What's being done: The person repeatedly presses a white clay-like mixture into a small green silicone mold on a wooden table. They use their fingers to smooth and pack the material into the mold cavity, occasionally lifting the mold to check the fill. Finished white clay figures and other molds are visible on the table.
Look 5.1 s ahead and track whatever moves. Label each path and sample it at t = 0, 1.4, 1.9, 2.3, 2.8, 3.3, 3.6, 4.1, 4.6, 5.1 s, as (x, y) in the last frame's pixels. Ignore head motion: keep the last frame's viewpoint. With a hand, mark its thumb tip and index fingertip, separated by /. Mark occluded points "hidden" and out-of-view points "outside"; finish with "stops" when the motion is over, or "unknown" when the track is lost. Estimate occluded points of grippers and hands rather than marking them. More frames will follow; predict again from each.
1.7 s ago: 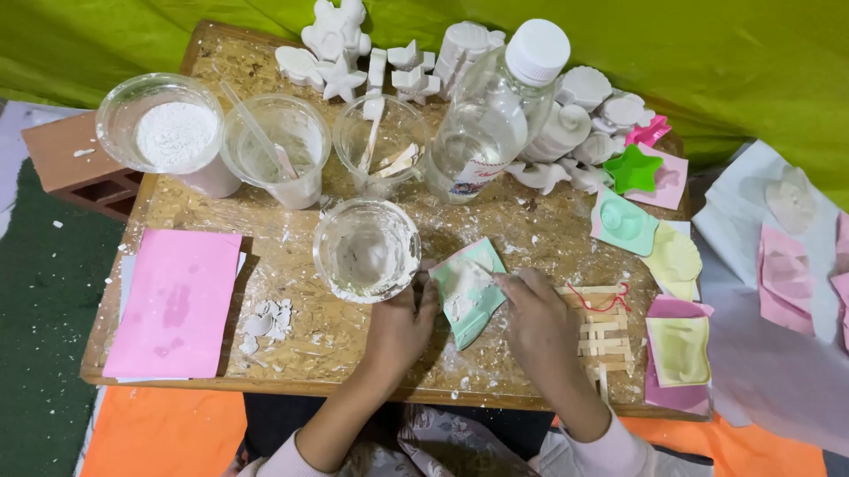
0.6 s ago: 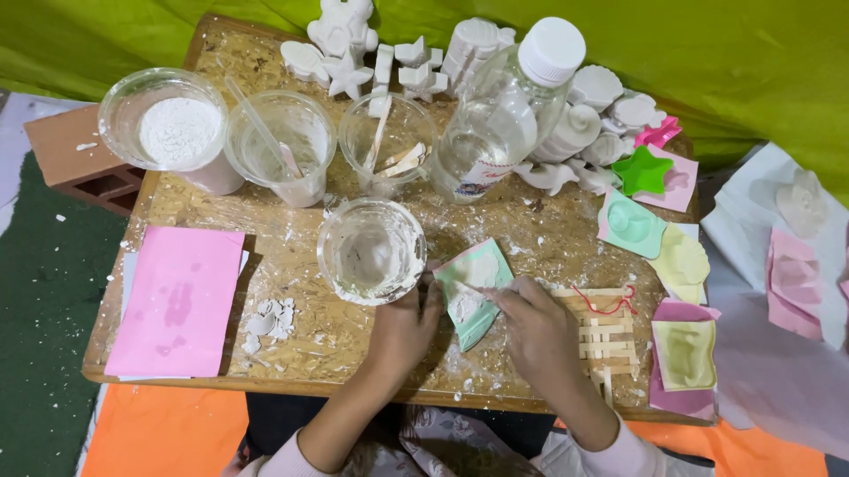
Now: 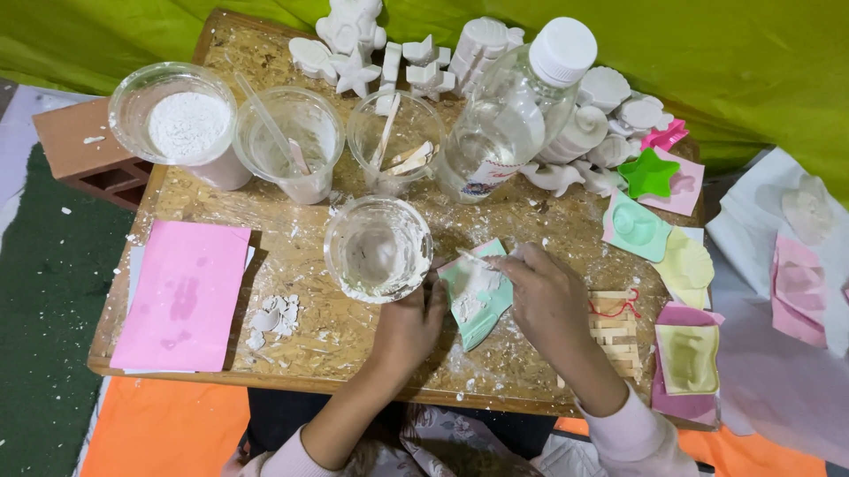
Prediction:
small paste-coated plastic spoon: (475, 258) (497, 282) (489, 292) (488, 284) (512, 276) (507, 303) (499, 312) (485, 299) (483, 308) (488, 316)
left hand: (449, 293)/(444, 290) (446, 299)/(437, 284) (447, 297)/(440, 288) (447, 296)/(442, 286) (448, 298)/(438, 269) (443, 301)/(437, 271) (444, 297)/(438, 275) (446, 299)/(436, 274) (446, 301)/(440, 274) (439, 297)/(443, 274)
right hand: (521, 273)/(494, 269) (530, 292)/(505, 290) (520, 299)/(500, 304) (532, 294)/(510, 299) (541, 288)/(525, 284) (531, 321)/(516, 310) (514, 332)/(502, 330) (517, 327)/(500, 305) (519, 337)/(500, 313) (507, 338)/(498, 318)

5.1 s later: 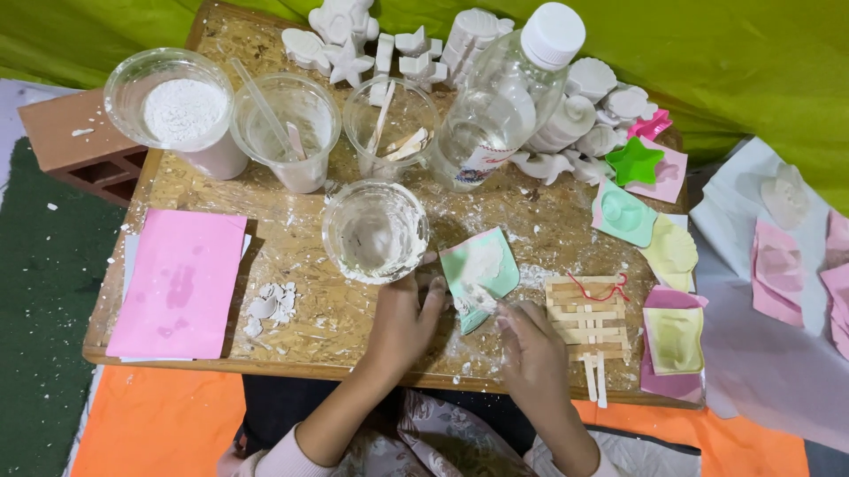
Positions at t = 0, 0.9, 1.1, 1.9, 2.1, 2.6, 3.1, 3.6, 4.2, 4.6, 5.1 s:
small paste-coated plastic spoon: (486, 301) (495, 263) (489, 268) (520, 268) (517, 266) (515, 282) (494, 283) (471, 302) (475, 304) (472, 292) (477, 300)
left hand: (438, 282)/(441, 260) (475, 327)/(452, 258) (475, 331)/(451, 258) (471, 328)/(451, 255) stops
right hand: (505, 321)/(495, 303) (524, 292)/(507, 275) (522, 301)/(504, 280) (536, 291)/(523, 298) (534, 287)/(521, 293) (528, 305)/(516, 307) (507, 303)/(497, 294) (513, 332)/(487, 312) (531, 329)/(500, 311) (530, 317)/(488, 294) (530, 330)/(486, 303)

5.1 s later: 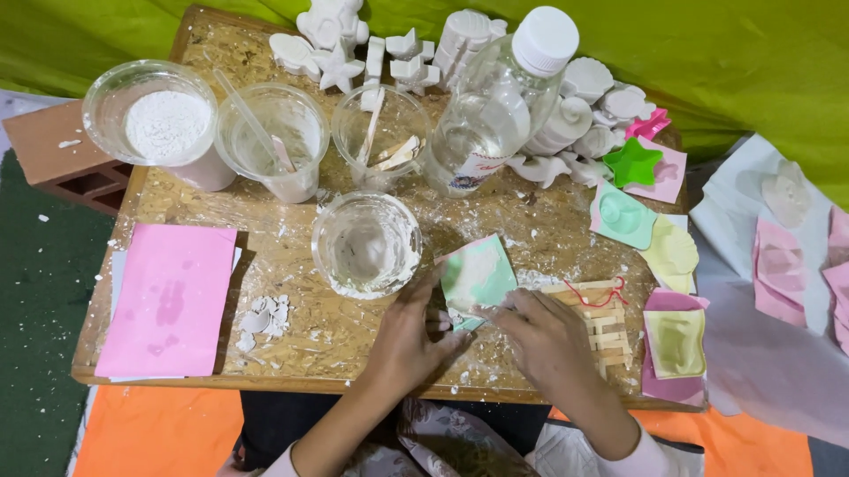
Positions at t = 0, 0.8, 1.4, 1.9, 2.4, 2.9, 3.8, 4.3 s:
mint green silicone mold filled with white paste: (478, 280) (476, 282) (474, 283) (475, 287) (481, 308) (481, 308) (479, 285) (478, 283)
small paste-coated plastic spoon: (472, 310) (473, 287) (467, 321) (511, 301) (532, 302) (528, 293) (514, 251) (491, 250)
left hand: (463, 338)/(443, 260) (461, 345)/(440, 260) (455, 340)/(439, 278) (455, 327)/(447, 299) (410, 318)/(413, 286) (403, 270)/(412, 235) (450, 289)/(439, 274) (447, 285)/(435, 276)
right hand: (527, 339)/(481, 313) (511, 319)/(487, 298) (493, 339)/(484, 338) (529, 339)/(512, 339) (543, 329)/(530, 343) (540, 317)/(527, 333) (525, 263)/(516, 262) (517, 261)/(502, 256)

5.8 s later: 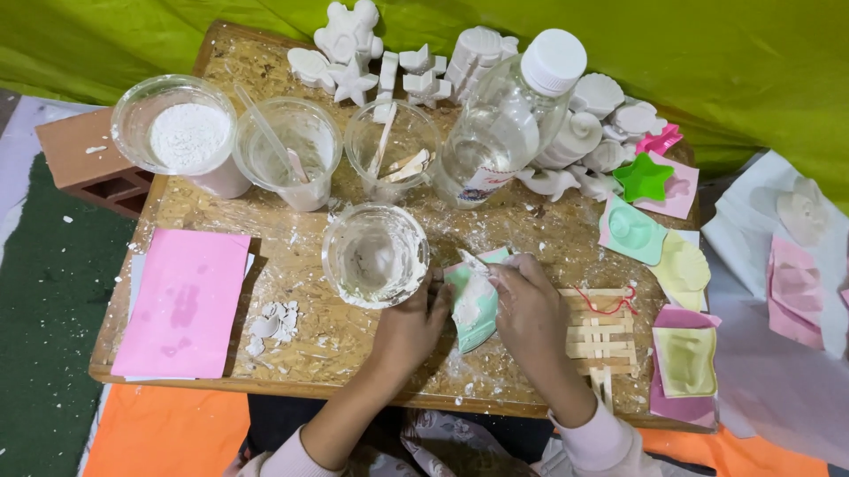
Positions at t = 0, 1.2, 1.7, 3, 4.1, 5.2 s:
small paste-coated plastic spoon: (475, 262) (492, 269) (490, 273) (476, 294) (486, 278) (486, 299)
right hand: (495, 278)/(489, 274) (513, 275)/(503, 271) (515, 280)/(503, 275) (506, 315)/(498, 306) (511, 296)/(498, 291) (521, 325)/(504, 303)

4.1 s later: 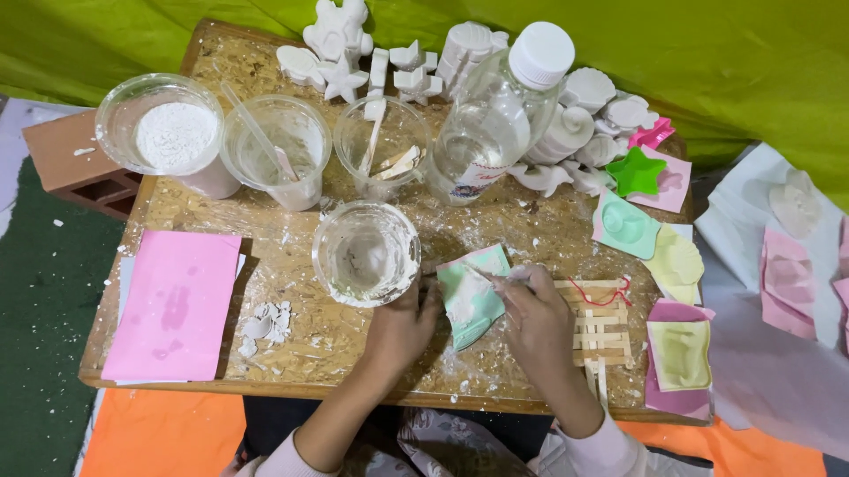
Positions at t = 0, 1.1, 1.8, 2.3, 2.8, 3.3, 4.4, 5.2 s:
small paste-coated plastic spoon: (482, 273) (482, 293) (508, 258) (492, 262) (480, 287) (471, 284) (470, 290) (463, 322)
left hand: (435, 302)/(429, 287) (434, 298)/(423, 269) (447, 300)/(420, 276) (446, 303)/(425, 278) (434, 299)/(421, 266) (447, 296)/(433, 282) (444, 293)/(440, 284) (444, 290)/(443, 284)
right hand: (506, 290)/(493, 286) (517, 319)/(499, 298) (520, 272)/(513, 267) (515, 278)/(501, 273) (507, 307)/(498, 294) (494, 291)/(483, 292) (503, 303)/(487, 303) (497, 325)/(481, 328)

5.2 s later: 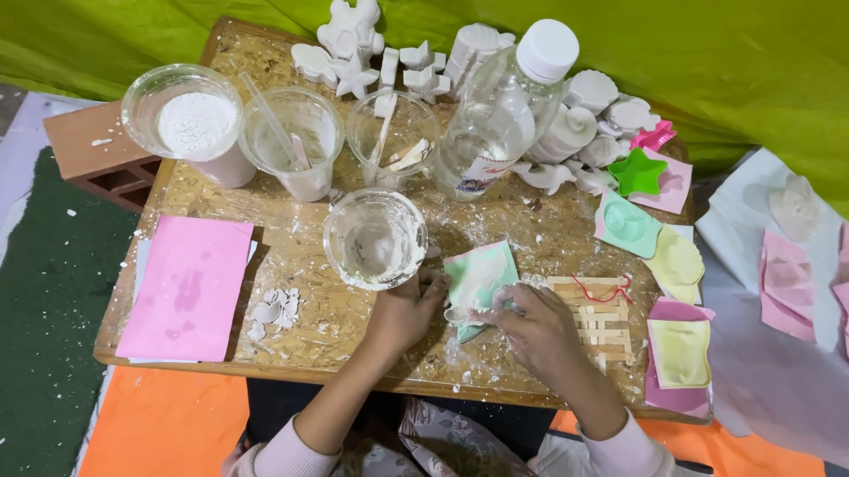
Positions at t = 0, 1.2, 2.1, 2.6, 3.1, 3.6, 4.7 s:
small paste-coated plastic spoon: (467, 315) (465, 300) (472, 307) (488, 271) (481, 270) (478, 269) (465, 314)
left hand: (450, 282)/(449, 277) (452, 282)/(450, 274) (451, 287)/(451, 280) (450, 293)/(446, 285) (450, 291)/(450, 284) (449, 294)/(444, 286) (444, 287)/(438, 262)
right hand: (500, 318)/(485, 321) (502, 293)/(487, 296) (504, 307)/(489, 311) (522, 280)/(505, 288) (515, 280)/(493, 280) (512, 280)/(493, 281) (507, 337)/(479, 312)

